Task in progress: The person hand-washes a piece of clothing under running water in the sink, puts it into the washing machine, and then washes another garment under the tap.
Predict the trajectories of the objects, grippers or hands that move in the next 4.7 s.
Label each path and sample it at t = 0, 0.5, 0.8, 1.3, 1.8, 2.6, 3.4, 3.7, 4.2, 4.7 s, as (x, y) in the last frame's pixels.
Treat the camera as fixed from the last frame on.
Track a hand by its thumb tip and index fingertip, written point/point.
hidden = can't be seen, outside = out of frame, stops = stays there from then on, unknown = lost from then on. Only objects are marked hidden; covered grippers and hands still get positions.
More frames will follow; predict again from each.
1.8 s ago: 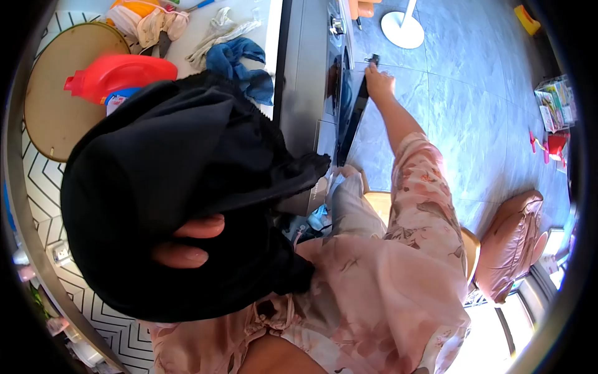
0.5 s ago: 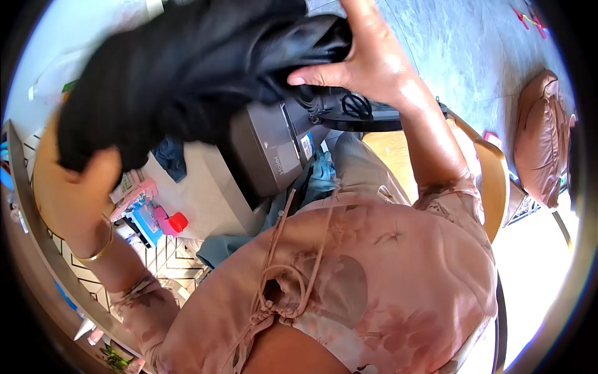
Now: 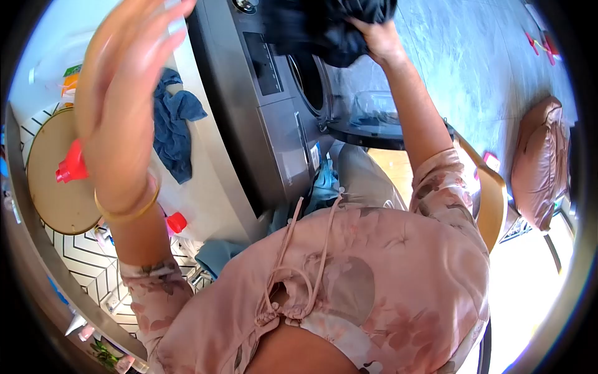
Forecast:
black garment: (322, 28) (346, 64) hidden hidden hidden hidden hidden hidden hidden hidden
gray-beige garment: hidden hidden hidden hidden (257, 329) (273, 327) (232, 329) (233, 299) (240, 295) (236, 301)
chrome faucet handle: hidden (203, 270) (203, 270) (203, 270) (203, 270) (203, 270) (200, 272) (199, 272) (198, 274) (196, 280)
left hand: (134, 29)/outside (129, 242)/(130, 224) (128, 238)/(129, 222) (157, 272)/(156, 262) (244, 331)/(244, 326) (279, 323)/(280, 331) (232, 328)/(231, 327) (242, 304)/(242, 303) (247, 299)/(248, 300) (243, 304)/(244, 306)
right hand: (342, 20)/(350, 4) (320, 74)/(327, 73) (322, 74)/(321, 78) (324, 58)/(323, 60) (147, 239)/(137, 228) (230, 304)/(227, 300) (206, 293)/(194, 290) (203, 293)/(198, 287) (201, 293)/(197, 287) (196, 295)/(192, 292)

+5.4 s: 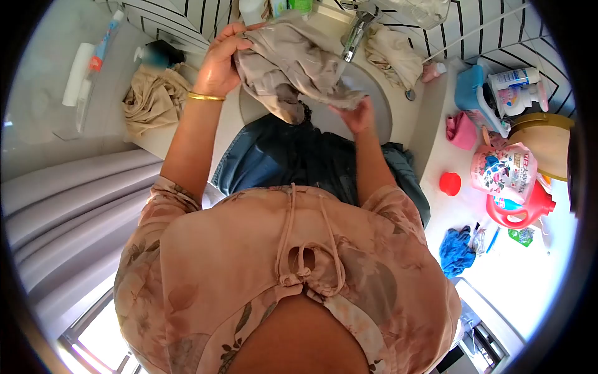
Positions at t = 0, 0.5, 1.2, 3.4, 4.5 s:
gray-beige garment: (292, 65) (348, 87) (314, 84) (294, 90) (309, 80)
left hand: (247, 41)/(249, 37) (297, 94)/(323, 118) (300, 65)/(314, 64) (319, 83)/(330, 84) (304, 69)/(318, 71)
right hand: (361, 97)/(353, 88) (400, 60)/(391, 51) (341, 92)/(326, 91) (319, 77)/(328, 75) (309, 90)/(316, 91)

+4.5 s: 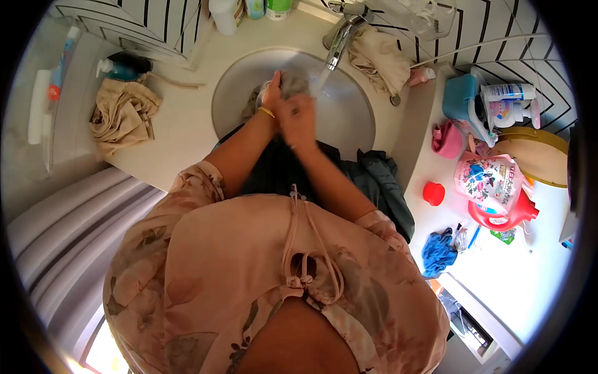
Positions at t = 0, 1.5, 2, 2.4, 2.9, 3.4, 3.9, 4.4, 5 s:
gray-beige garment: (288, 89) (279, 89) (282, 94) (301, 102) (281, 95) (284, 93) (276, 94) (293, 106) (295, 96)
left hand: (283, 76)/(298, 79) (282, 86)/(292, 80) (288, 78)/(300, 79) (289, 75)/(308, 78) (283, 82)/(305, 86) (285, 81)/(297, 85) (291, 97)/(300, 97) (297, 83)/(307, 85) (270, 75)/(287, 79)
right hand: (288, 100)/(295, 100) (275, 109)/(287, 98) (278, 105)/(296, 95) (337, 93)/(329, 98) (281, 104)/(289, 98) (280, 104)/(285, 95) (281, 100)/(290, 97) (303, 83)/(311, 85) (321, 94)/(322, 93)

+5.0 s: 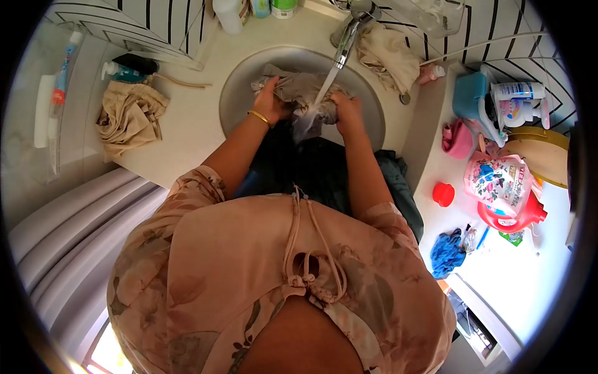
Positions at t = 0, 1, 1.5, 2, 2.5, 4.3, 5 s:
gray-beige garment: (304, 95) (305, 114) (306, 125) (304, 122) (301, 114) (283, 95) (282, 89)
left hand: (277, 74)/(294, 78) (316, 104)/(313, 94) (310, 142)/(319, 129) (283, 128)/(296, 112) (267, 139)/(283, 113) (313, 96)/(320, 94) (301, 83)/(310, 79)
right hand: (330, 93)/(331, 92) (322, 127)/(319, 125) (334, 93)/(323, 90) (354, 95)/(337, 88) (352, 91)/(337, 83) (318, 80)/(327, 82) (305, 88)/(316, 87)

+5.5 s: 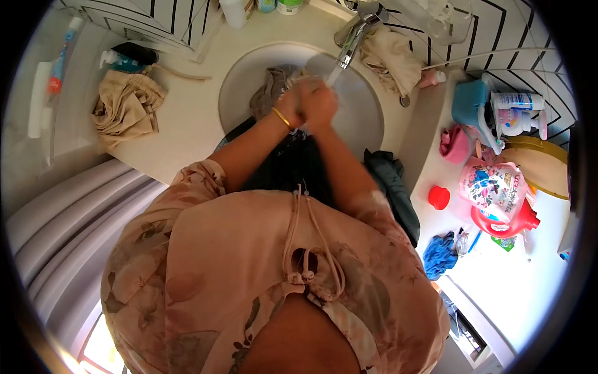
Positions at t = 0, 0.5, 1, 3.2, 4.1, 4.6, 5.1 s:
gray-beige garment: (278, 89) (294, 89) (313, 102) (304, 93) (286, 59) (274, 85) (272, 85)
left hand: (303, 83)/(315, 83) (306, 81)/(319, 81) (286, 72)/(304, 78) (304, 79)/(315, 75) (262, 38)/(267, 26) (289, 77)/(310, 78) (300, 93)/(304, 84)
right hand: (300, 86)/(313, 83) (318, 90)/(324, 87) (344, 85)/(343, 84) (320, 76)/(328, 76) (339, 96)/(331, 91) (298, 97)/(301, 93) (285, 95)/(294, 81)

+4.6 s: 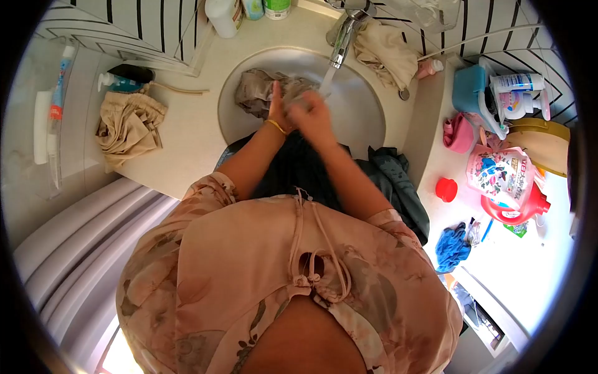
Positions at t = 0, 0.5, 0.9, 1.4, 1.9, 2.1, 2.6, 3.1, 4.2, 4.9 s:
gray-beige garment: (269, 92) (268, 92) (268, 92) (266, 92) (275, 92) (291, 95) (275, 93) (271, 92) (288, 96) (293, 91)
left hand: (284, 83)/(305, 81) (298, 96)/(301, 87) (296, 91)/(304, 86) (296, 85)/(308, 84) (302, 90)/(313, 91) (303, 79)/(314, 80) (281, 83)/(302, 84) (304, 106)/(308, 93) (301, 92)/(309, 88) (300, 87)/(310, 86)
right hand: (294, 102)/(297, 97) (281, 101)/(289, 86) (283, 104)/(294, 100) (289, 98)/(299, 96) (312, 90)/(320, 92) (330, 96)/(333, 91) (297, 109)/(301, 97) (291, 107)/(298, 104) (306, 91)/(317, 94) (303, 103)/(310, 97)

